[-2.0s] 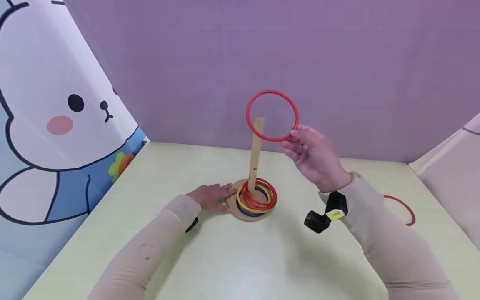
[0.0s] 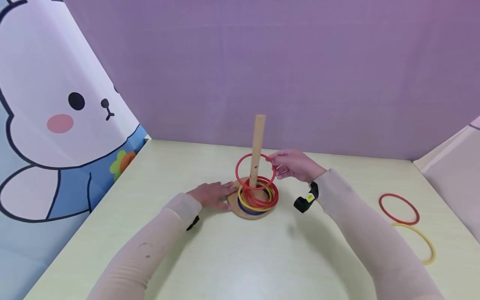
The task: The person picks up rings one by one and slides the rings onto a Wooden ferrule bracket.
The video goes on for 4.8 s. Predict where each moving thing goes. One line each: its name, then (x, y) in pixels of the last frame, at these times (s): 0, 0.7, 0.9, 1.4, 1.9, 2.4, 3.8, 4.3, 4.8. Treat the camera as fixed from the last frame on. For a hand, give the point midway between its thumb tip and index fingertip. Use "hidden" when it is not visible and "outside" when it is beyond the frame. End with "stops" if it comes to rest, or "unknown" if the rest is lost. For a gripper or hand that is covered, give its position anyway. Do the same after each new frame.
red plastic ring: (256, 171) (260, 185) (260, 187) (260, 192) stops
red plastic ring: (399, 209) (399, 209) (399, 209) (399, 209) (399, 209) hidden hidden hidden (356, 204)
right hand: (268, 162) (264, 171) (264, 172) (261, 176) (262, 176) (293, 176) unknown

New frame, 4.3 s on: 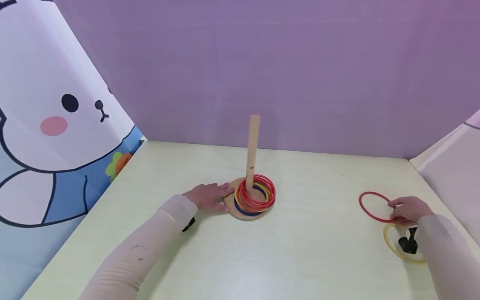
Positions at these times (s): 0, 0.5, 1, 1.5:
red plastic ring: hidden (353, 201) (323, 191) (300, 153)

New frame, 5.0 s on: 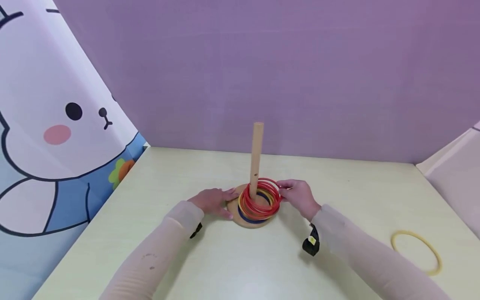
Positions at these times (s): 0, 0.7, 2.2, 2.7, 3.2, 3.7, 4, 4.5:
yellow plastic ring: (416, 253) (416, 253) (416, 260) (399, 251) (382, 242) (365, 233) (353, 215) (327, 177)
right hand: (277, 188) (275, 195) (421, 241) unknown

